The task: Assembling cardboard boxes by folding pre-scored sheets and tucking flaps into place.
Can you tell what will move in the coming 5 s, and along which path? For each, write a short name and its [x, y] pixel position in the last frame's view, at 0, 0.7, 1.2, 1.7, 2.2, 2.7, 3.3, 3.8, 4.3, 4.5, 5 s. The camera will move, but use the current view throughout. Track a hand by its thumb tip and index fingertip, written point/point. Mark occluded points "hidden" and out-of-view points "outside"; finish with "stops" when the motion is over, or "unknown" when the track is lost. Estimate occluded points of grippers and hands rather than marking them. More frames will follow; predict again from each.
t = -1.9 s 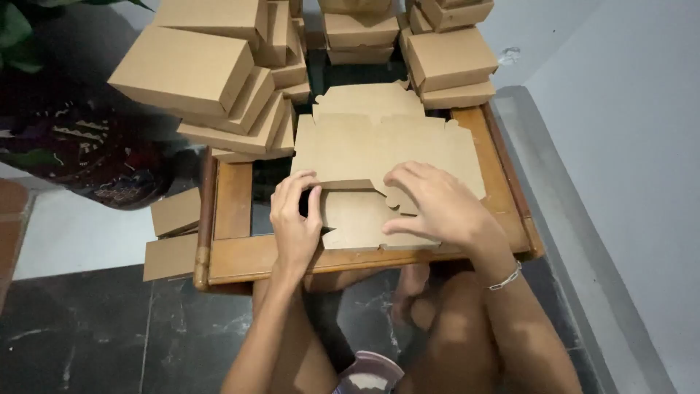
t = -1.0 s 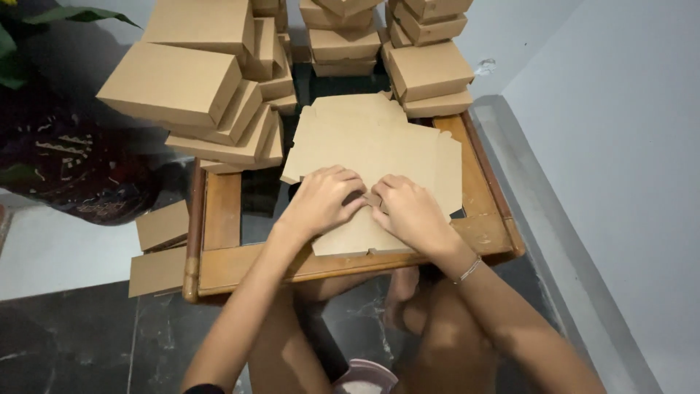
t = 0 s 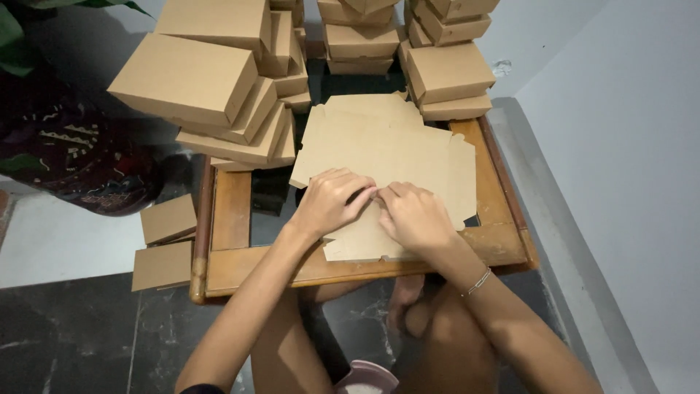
left hand: [373, 188]/[372, 186] [368, 181]/[352, 204] [369, 181]/[353, 202] [366, 180]/[354, 200] [367, 178]/[359, 200] [365, 176]/[352, 202] [366, 177]/[350, 202] [367, 177]/[353, 200] stops
right hand: [383, 209]/[384, 199] [384, 193]/[386, 196] [381, 193]/[393, 187] [377, 196]/[393, 180] [369, 198]/[390, 177] [390, 198]/[398, 181] [391, 198]/[397, 178] [394, 198]/[399, 180] [381, 200]/[398, 180] [376, 200]/[397, 180] [391, 199]/[399, 176]

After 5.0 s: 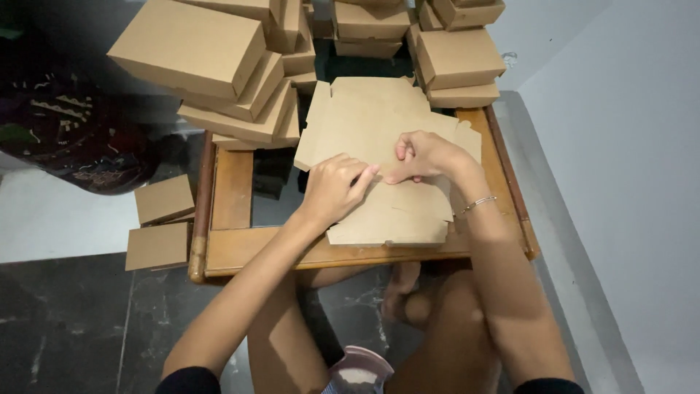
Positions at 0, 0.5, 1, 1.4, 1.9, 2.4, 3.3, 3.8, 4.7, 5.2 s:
flat die-cut cardboard box sheet: [384, 137] [381, 136] [382, 138] [384, 139] [391, 140] [383, 130] [356, 157] [365, 160] [364, 157] [365, 154]
left hand: [376, 166]/[364, 184] [375, 166]/[363, 185] [376, 167]/[365, 186] [380, 172]/[365, 184] [306, 182]/[321, 164] [319, 165]/[335, 167] [380, 213]/[375, 191] [392, 209]/[385, 202] [395, 196]/[386, 196] [401, 193]/[393, 194]
right hand: [394, 187]/[403, 165] [386, 184]/[401, 163] [378, 186]/[399, 161] [406, 187]/[427, 168] [407, 186]/[430, 168] [405, 219]/[408, 171] [413, 208]/[413, 204] [419, 212]/[421, 208] [434, 208]/[419, 199] [424, 204]/[424, 198]

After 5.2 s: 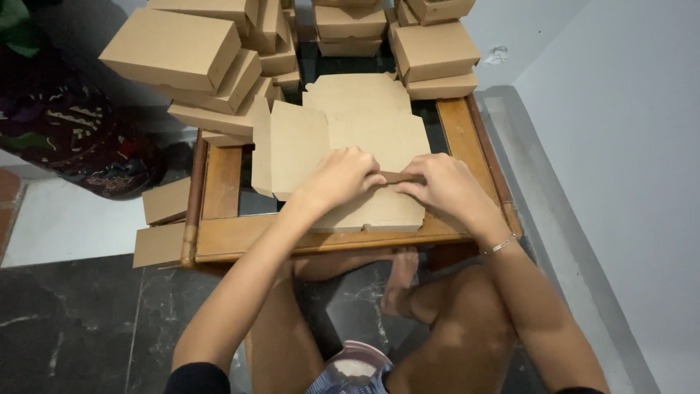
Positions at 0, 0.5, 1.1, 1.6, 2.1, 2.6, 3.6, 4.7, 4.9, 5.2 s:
left hand: [378, 179]/[373, 181] [373, 173]/[370, 169] [376, 176]/[379, 176] [392, 246]/[378, 181] [384, 247]/[379, 186] [382, 243]/[377, 195] [390, 244]/[381, 198] [399, 241]/[378, 202] stops
right hand: [401, 189]/[402, 184] [394, 176]/[404, 174] [390, 177]/[407, 156] [396, 187]/[405, 154] [381, 186]/[400, 153] [379, 185]/[382, 148] [396, 188]/[399, 149] [395, 190]/[406, 157] [394, 193]/[409, 161] [389, 193]/[393, 183]

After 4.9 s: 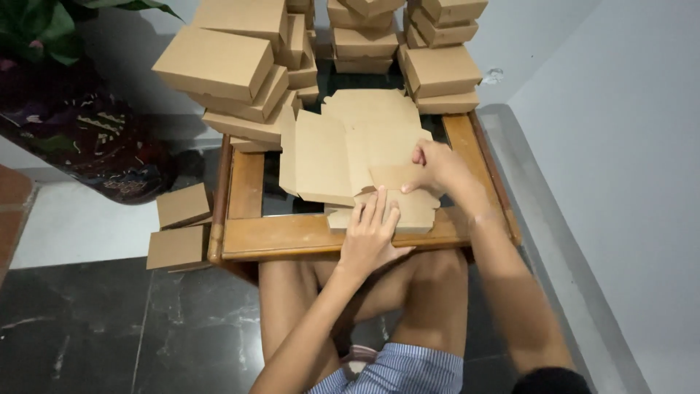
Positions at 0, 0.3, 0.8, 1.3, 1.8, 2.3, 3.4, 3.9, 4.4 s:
left hand: [411, 240]/[393, 202] [410, 239]/[393, 201] [407, 237]/[399, 202] [405, 234]/[399, 199] [402, 239]/[394, 197] [401, 240]/[398, 192] [405, 252]/[400, 190] [402, 245]/[401, 187] [403, 240]/[402, 188]
right hand: [406, 198]/[419, 168] [403, 196]/[407, 187] [405, 211]/[406, 190] [406, 211]/[407, 187] [397, 215]/[389, 190] [401, 214]/[402, 189] [421, 201]/[418, 183] [399, 210]/[396, 193] [398, 212]/[391, 195]

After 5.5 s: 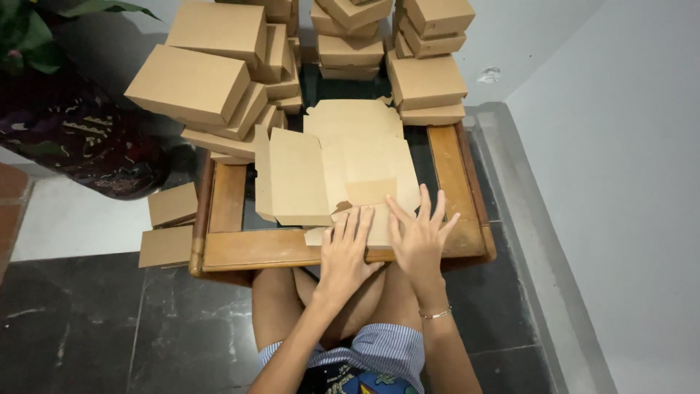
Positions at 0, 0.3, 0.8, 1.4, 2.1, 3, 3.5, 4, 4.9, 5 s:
flat die-cut cardboard box sheet: [334, 173] [336, 173] [340, 175] [306, 178] [302, 191] [300, 192] [298, 193] [299, 195] stops
left hand: [377, 266]/[371, 209] [383, 269]/[375, 213] [294, 222]/[276, 198] [249, 254]/[221, 246] [350, 236]/[355, 193] [361, 257]/[358, 231] [362, 255]/[358, 230] [363, 254]/[358, 232] [369, 252]/[363, 221] [369, 252]/[363, 221]
right hand: [393, 218]/[385, 202] [400, 215]/[395, 198] [402, 232]/[410, 212] [384, 242]/[385, 218] [382, 236]/[376, 224] [369, 248]/[366, 227] [370, 233]/[370, 226] [364, 221]/[375, 226] [386, 227]/[407, 212] [384, 227]/[404, 216]

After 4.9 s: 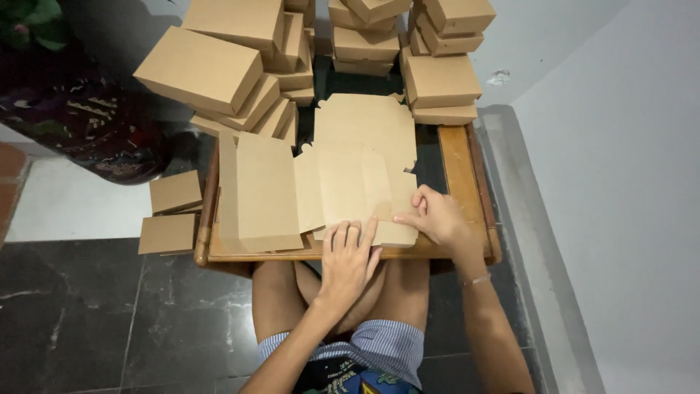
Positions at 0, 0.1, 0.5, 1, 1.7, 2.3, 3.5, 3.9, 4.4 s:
right hand: [397, 224]/[419, 211] [396, 224]/[417, 215] [392, 248]/[392, 221] [391, 243]/[390, 219] [390, 237]/[383, 221] [403, 232]/[390, 220] [394, 230]/[385, 219] [399, 228]/[394, 219] [408, 232]/[395, 221]

